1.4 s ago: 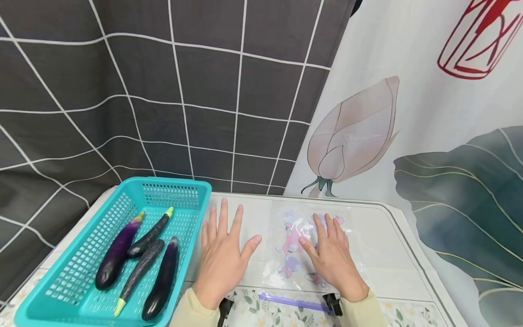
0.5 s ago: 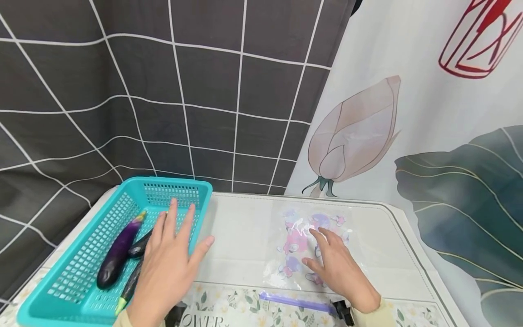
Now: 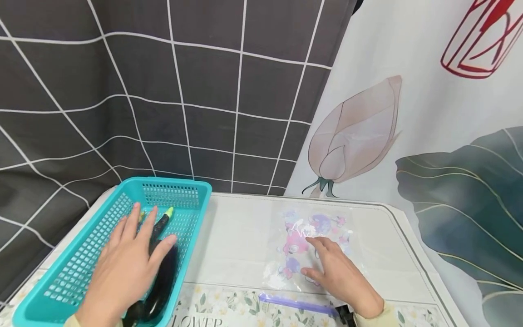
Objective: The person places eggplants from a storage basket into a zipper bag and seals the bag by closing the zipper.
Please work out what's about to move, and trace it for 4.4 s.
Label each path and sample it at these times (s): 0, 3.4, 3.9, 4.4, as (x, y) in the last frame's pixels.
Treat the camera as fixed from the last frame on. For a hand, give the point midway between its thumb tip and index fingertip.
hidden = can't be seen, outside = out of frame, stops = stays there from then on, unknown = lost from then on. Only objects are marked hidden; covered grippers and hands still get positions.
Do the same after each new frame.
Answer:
clear printed zipper bag: (310, 254) (310, 254) (311, 249) (312, 244)
right hand: (309, 255) (312, 304) (317, 291) (313, 281)

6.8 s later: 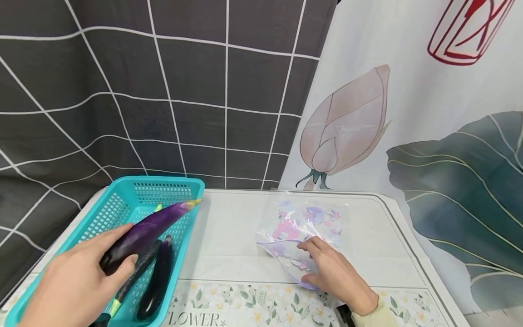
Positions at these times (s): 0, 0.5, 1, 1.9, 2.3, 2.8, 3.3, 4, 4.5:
glossy purple eggplant: (143, 235) (169, 241) (197, 248) (229, 262) (237, 270) (251, 270) (261, 267) (271, 267) (278, 268)
left hand: (133, 244) (162, 250) (188, 258) (225, 269) (234, 275) (248, 275) (259, 273) (273, 273) (277, 275)

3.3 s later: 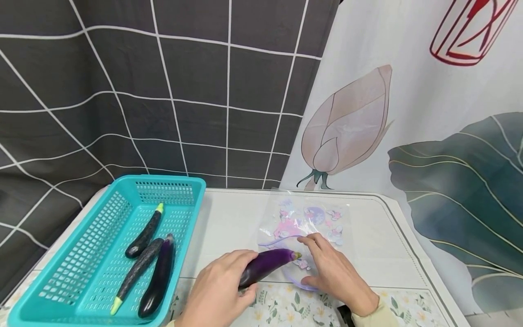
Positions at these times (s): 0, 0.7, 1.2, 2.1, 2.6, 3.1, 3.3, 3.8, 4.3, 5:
glossy purple eggplant: (261, 266) (271, 266) (279, 267) (291, 268) (296, 264) (302, 260) (304, 259) (312, 255) (322, 252) (326, 241)
left hand: (260, 272) (274, 272) (278, 274) (286, 280) (290, 275) (296, 276) (299, 276) (303, 270) (308, 271) (312, 265)
right hand: (304, 262) (303, 262) (303, 262) (303, 261) (307, 252) (310, 248) stops

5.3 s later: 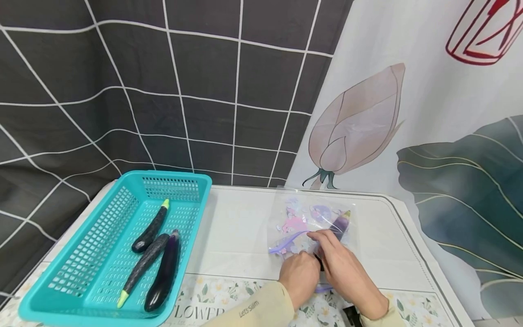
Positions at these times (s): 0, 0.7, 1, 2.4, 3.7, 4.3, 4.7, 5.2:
left hand: (316, 268) (316, 279) (312, 280) (252, 239) (200, 223) (178, 221) (166, 223) (155, 221)

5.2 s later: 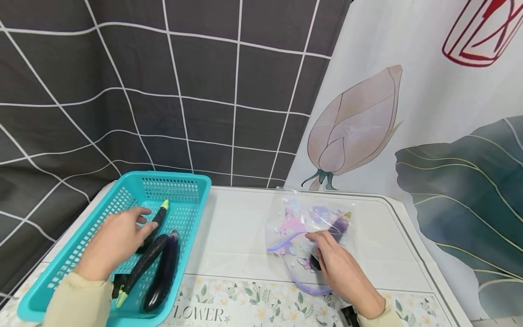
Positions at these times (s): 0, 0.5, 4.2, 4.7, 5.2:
dark eggplant with green stem: (153, 230) (153, 230) hidden hidden (135, 226)

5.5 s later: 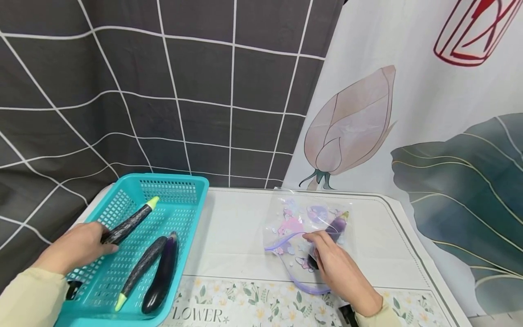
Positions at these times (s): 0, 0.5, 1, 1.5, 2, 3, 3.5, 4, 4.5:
dark eggplant with green stem: (127, 226) (124, 226) (132, 227) (144, 226) (161, 231) (207, 254) (232, 267) (248, 274) (259, 272)
left hand: (112, 251) (109, 253) (119, 250) (131, 245) (147, 247) (198, 271) (219, 285) (237, 294) (249, 291)

